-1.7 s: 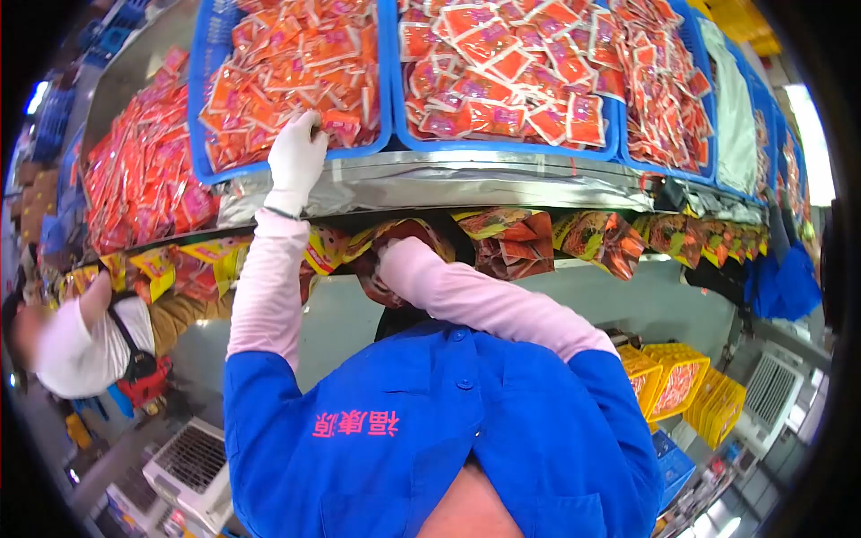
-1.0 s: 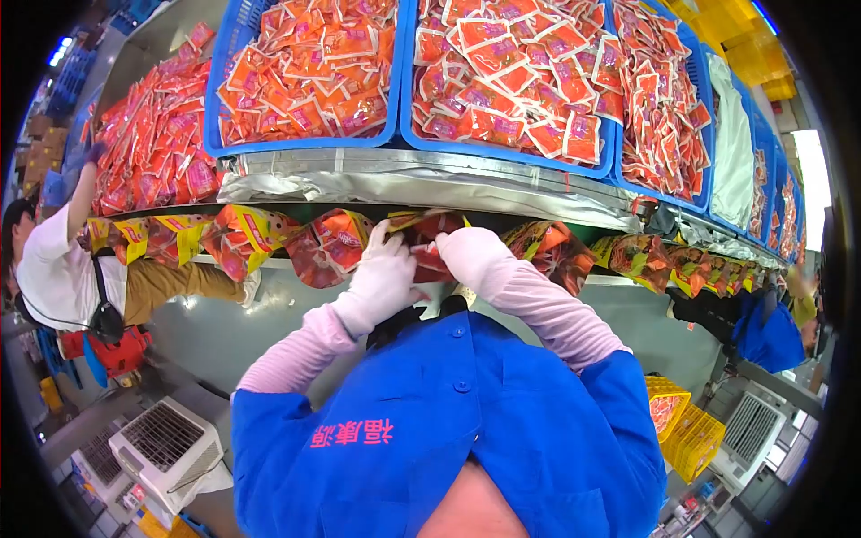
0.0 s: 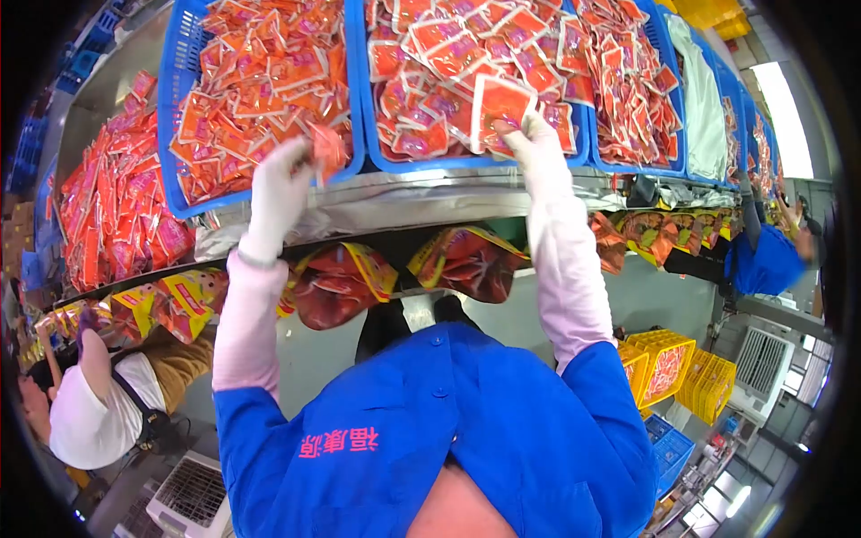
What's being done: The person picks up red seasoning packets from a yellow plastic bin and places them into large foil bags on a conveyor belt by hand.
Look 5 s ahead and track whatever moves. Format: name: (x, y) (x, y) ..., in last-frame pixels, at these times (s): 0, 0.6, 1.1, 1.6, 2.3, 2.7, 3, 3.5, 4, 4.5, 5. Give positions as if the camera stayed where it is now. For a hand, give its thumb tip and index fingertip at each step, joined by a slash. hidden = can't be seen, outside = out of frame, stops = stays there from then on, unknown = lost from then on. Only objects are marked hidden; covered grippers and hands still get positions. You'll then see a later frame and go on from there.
red white-edged packet: hidden (463, 118) (453, 107) (554, 222) hidden hidden hidden hidden hidden hidden hidden
red seasoning packet: hidden hidden hidden hidden hidden (280, 151) (447, 206) hidden hidden hidden hidden
red white-edged packet: hidden hidden hidden hidden hidden (472, 121) (490, 93) (469, 266) hidden hidden hidden
red white-edged packet: hidden hidden hidden hidden hidden hidden hidden hidden (412, 117) (548, 168) (471, 229)
yellow foil snack bag: (471, 262) (421, 252) (356, 275) (356, 275) (356, 275) hidden hidden hidden hidden hidden hidden
yellow foil snack bag: hidden hidden hidden hidden hidden (505, 250) (505, 250) (477, 254) (306, 288) hidden hidden
yellow foil snack bag: hidden hidden hidden hidden hidden hidden hidden hidden hidden (514, 261) (470, 244)
left hand: (320, 168)/(320, 156) (412, 300)/(409, 304) (334, 149)/(328, 141) (467, 285)/(468, 272) (307, 175)/(299, 172) (287, 163)/(280, 156) (427, 205)/(432, 197) (459, 288)/(461, 281) (339, 172)/(330, 165) (371, 187)/(371, 180) (453, 288)/(449, 289)
right hand: (494, 131)/(493, 112) (418, 284)/(416, 276) (412, 147)/(416, 132) (555, 225)/(548, 198) (443, 219)/(432, 197) (488, 132)/(494, 126) (514, 104)/(509, 106) (480, 273)/(483, 271) (418, 168)/(419, 151) (545, 163)/(535, 149) (467, 273)/(468, 273)

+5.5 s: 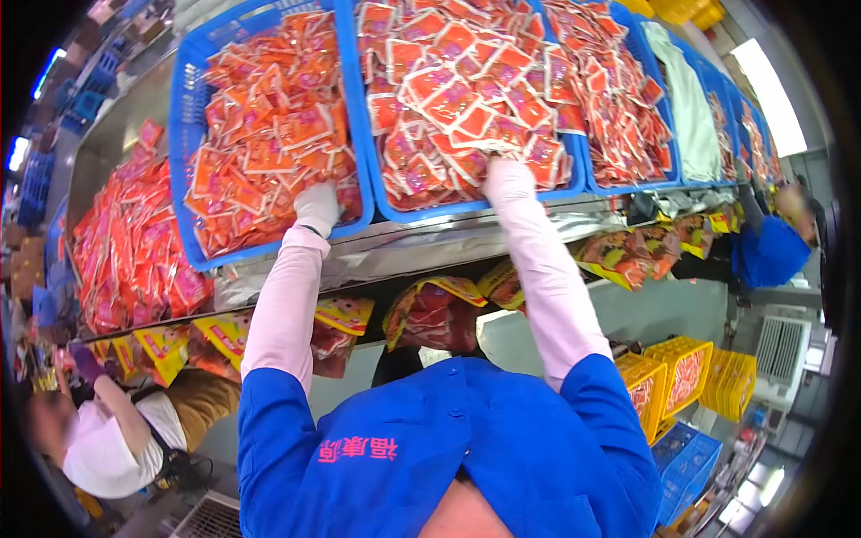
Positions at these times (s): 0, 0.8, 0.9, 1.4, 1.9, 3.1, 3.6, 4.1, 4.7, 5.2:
red white-edged packet: (471, 163) (493, 304) (476, 292) hidden hidden hidden hidden hidden hidden hidden
red seasoning packet: hidden hidden hidden hidden hidden (325, 205) (324, 256) hidden hidden hidden
red white-edged packet: hidden hidden hidden hidden hidden (438, 156) (434, 206) (336, 334) hidden hidden
red white-edged packet: hidden hidden hidden hidden hidden hidden hidden hidden (397, 176) (328, 340)
yellow foil snack bag: (504, 285) (485, 308) (481, 295) (438, 305) (418, 308) (338, 327) hidden hidden hidden hidden
yellow foil snack bag: hidden hidden hidden hidden hidden (375, 314) (375, 314) (314, 343) (292, 342) (292, 342)
yellow foil snack bag: hidden hidden hidden hidden hidden (448, 301) (448, 301) (448, 301) (448, 301) (302, 340)
left hand: (341, 202)/(329, 191) (471, 337)/(469, 307) (457, 325)/(454, 313) (417, 340)/(415, 339) (392, 347)/(388, 348) (318, 219)/(313, 209) (328, 293)/(327, 287) (329, 356)/(329, 351) (260, 351)/(263, 340) (340, 367)/(332, 355)
right hand: (484, 184)/(496, 171) (507, 305)/(504, 298) (473, 315)/(470, 309) (420, 293)/(424, 292) (397, 311)/(406, 302) (440, 185)/(429, 162) (452, 213)/(443, 198) (349, 339)/(347, 330) (387, 199)/(394, 175) (337, 338)/(332, 332)

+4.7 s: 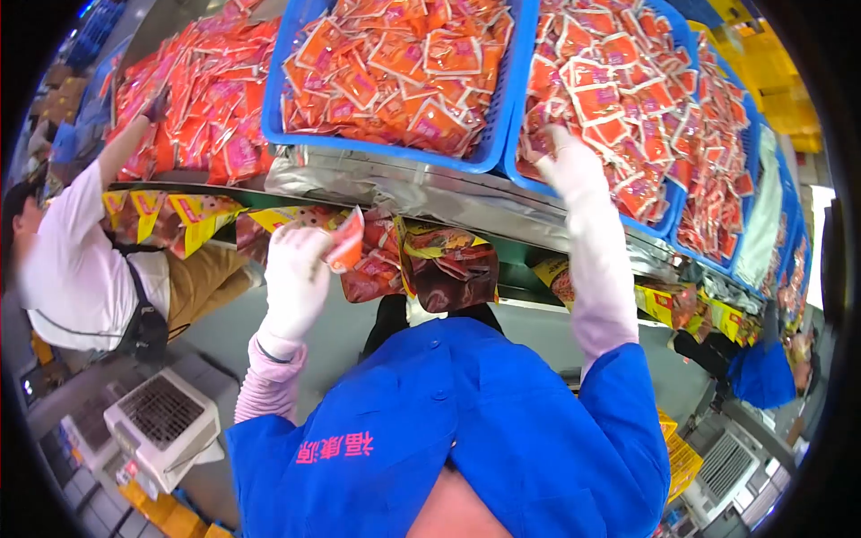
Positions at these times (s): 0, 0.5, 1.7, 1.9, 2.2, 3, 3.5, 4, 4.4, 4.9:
red white-edged packet: (541, 141) (415, 273) hidden hidden hidden hidden hidden hidden hidden hidden
red white-edged packet: hidden hidden (589, 171) (547, 232) (436, 246) hidden hidden hidden hidden hidden
red white-edged packet: hidden hidden hidden hidden hidden (535, 123) (530, 254) hidden hidden hidden
red seasoning packet: hidden hidden hidden hidden hidden hidden (463, 116) (463, 116) (450, 87) hidden
red white-edged packet: hidden hidden hidden hidden hidden hidden (566, 167) (566, 167) (570, 165) (505, 293)
yellow foil snack bag: (451, 266) (393, 269) hidden hidden hidden hidden hidden hidden hidden hidden
yellow foil snack bag: hidden hidden (507, 280) (476, 280) (449, 257) (387, 263) (387, 263) (387, 263) hidden hidden
yellow foil snack bag: hidden hidden hidden hidden hidden (527, 270) (492, 270) (456, 252) (351, 235) (351, 235)
yellow foil snack bag: hidden hidden hidden hidden hidden hidden hidden (600, 281) (600, 281) (505, 283)
left hand: (328, 256)/(338, 245) (396, 302)/(394, 287) (460, 217)/(468, 211) (451, 301)/(457, 288) (416, 299)/(414, 298) (453, 132)/(451, 123) (477, 274)/(482, 258) (451, 252)/(444, 246) (453, 129)/(459, 114) (477, 306)/(480, 287)
right hand: (523, 158)/(537, 140) (430, 275)/(422, 265) (588, 182)/(608, 169) (551, 238)/(546, 215) (431, 288)/(434, 285) (529, 157)/(538, 128) (530, 263)/(518, 246) (457, 263)/(453, 258) (585, 162)/(598, 150) (515, 299)/(520, 277)

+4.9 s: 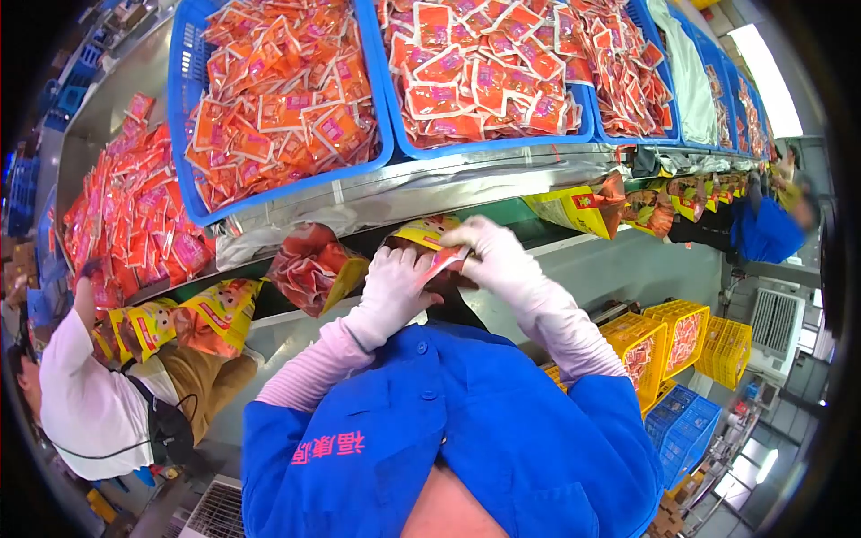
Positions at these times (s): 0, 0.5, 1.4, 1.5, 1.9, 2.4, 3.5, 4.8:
red white-edged packet: (447, 261) (385, 256) hidden hidden hidden hidden hidden hidden
red seasoning packet: hidden hidden hidden hidden (332, 121) (452, 242) hidden hidden
yellow foil snack bag: (430, 252) (365, 256) (308, 282) (308, 283) (284, 288) (257, 292) hidden hidden
yellow foil snack bag: hidden hidden hidden hidden (472, 232) (456, 220) (375, 251) hidden
left hand: (430, 285)/(424, 267) (362, 291)/(370, 286) (303, 303)/(300, 297) (308, 252)/(302, 240) (357, 140)/(353, 139) (441, 254)/(448, 243) (345, 130)/(350, 115) (390, 277)/(388, 261)
right hand: (456, 262)/(450, 240) (412, 258)/(409, 250) (330, 295)/(324, 290) (369, 180)/(363, 168) (448, 108)/(447, 99) (432, 251)/(420, 248) (513, 195)/(496, 184) (484, 87)/(501, 79)

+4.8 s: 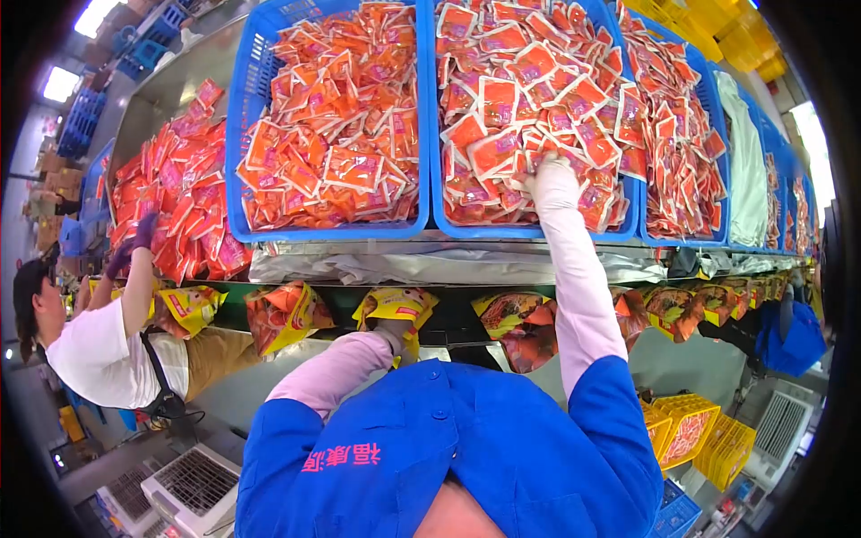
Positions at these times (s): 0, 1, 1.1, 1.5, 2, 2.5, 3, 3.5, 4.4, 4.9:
yellow foil snack bag: (394, 312) (340, 331) (340, 331) (340, 331) hidden hidden hidden hidden hidden hidden
yellow foil snack bag: (518, 327) (448, 324) (434, 330) (414, 321) (394, 332) (394, 332) (394, 332) hidden hidden hidden
yellow foil snack bag: hidden (529, 362) (529, 362) (529, 362) (529, 362) (449, 324) (411, 317) (383, 328) (383, 328) hidden
yellow foil snack bag: hidden hidden hidden hidden hidden (550, 327) (550, 327) (550, 327) (423, 320) (387, 331)
left hand: (400, 333)/(403, 316) (374, 193)/(374, 177) (375, 189)/(377, 181) (410, 348)/(414, 340) (384, 312)/(390, 310) (382, 187)/(377, 176) (395, 344)/(406, 335) (378, 287)/(382, 282) (416, 341)/(421, 332) (387, 245)/(384, 240)
right hand: (531, 167)/(551, 160) (441, 358)/(442, 353) (441, 360)/(447, 350) (442, 354)/(444, 350) (492, 182)/(493, 156) (438, 350)/(442, 349) (434, 345)/(438, 339) (508, 163)/(502, 142) (455, 357)/(455, 353) (487, 181)/(497, 179)

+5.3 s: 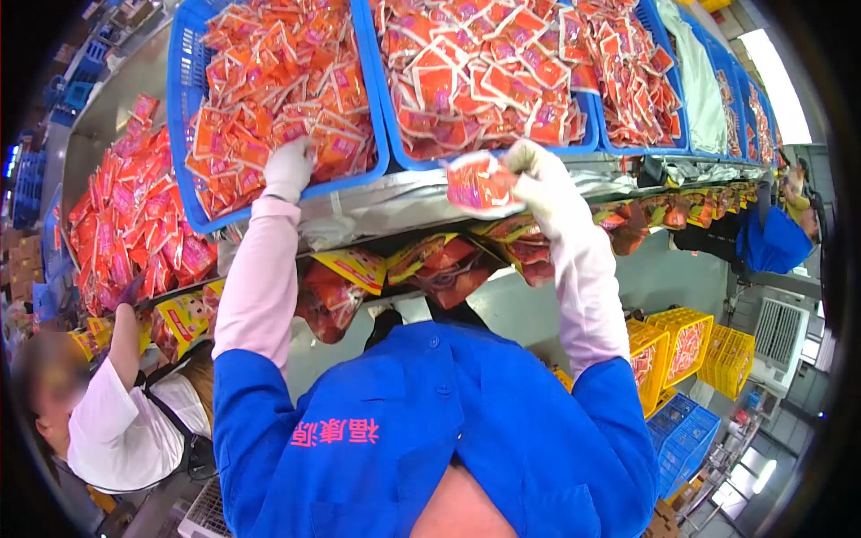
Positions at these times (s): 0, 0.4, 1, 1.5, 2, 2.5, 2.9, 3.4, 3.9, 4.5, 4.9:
red seasoning packet: (320, 145) (408, 295) hidden hidden hidden hidden hidden hidden hidden hidden hidden
red white-edged packet: hidden hidden hidden hidden hidden hidden hidden (429, 96) (451, 247) (397, 254) hidden
yellow foil snack bag: (444, 266) (394, 265) (375, 275) (335, 283) hidden hidden hidden hidden hidden hidden hidden
yellow foil snack bag: hidden hidden hidden hidden hidden (433, 265) (400, 268) (381, 281) (328, 297) hidden hidden
yellow foil snack bag: hidden hidden hidden hidden hidden hidden hidden (476, 254) (476, 254) (407, 268) (378, 269)
left hand: (310, 157)/(309, 151) (388, 307)/(401, 300) (387, 295)/(375, 292) (336, 149)/(334, 147) (337, 304)/(346, 289) (342, 269)/(341, 267) (328, 150)/(325, 152) (357, 292)/(353, 285) (319, 153)/(315, 144) (352, 139)/(338, 138) (324, 269)/(325, 262)
right hand: (490, 178)/(506, 180) (406, 303)/(414, 297) (416, 140)/(411, 127) (421, 242)/(406, 224) (380, 276)/(385, 268) (466, 273)/(448, 266) (425, 265)/(420, 256) (437, 132)/(437, 128) (461, 247)/(449, 239) (406, 291)/(410, 282) (429, 100)/(421, 64)

